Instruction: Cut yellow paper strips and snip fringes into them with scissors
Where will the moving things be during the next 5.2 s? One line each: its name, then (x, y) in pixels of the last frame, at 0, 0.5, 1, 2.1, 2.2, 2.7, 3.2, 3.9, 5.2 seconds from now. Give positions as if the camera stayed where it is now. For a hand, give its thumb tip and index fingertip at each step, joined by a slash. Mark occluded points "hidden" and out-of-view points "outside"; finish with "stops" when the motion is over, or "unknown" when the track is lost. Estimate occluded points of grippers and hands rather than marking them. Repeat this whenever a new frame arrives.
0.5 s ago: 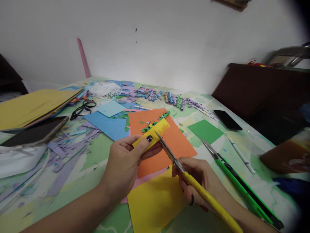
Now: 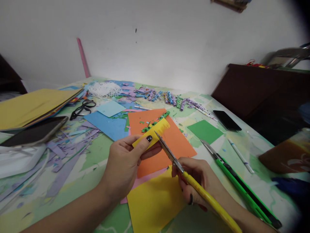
right hand: (172, 201)/(178, 181) (169, 194)/(180, 183) (169, 193)/(180, 184) (169, 199)/(176, 181) (169, 196)/(177, 182) (168, 197)/(178, 183) (166, 195)/(179, 184) (171, 198)/(177, 182) (168, 192)/(177, 184)

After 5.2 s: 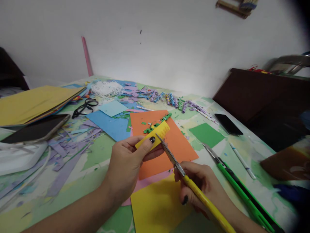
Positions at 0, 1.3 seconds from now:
right hand: (172, 197)/(180, 188) (174, 204)/(185, 189)

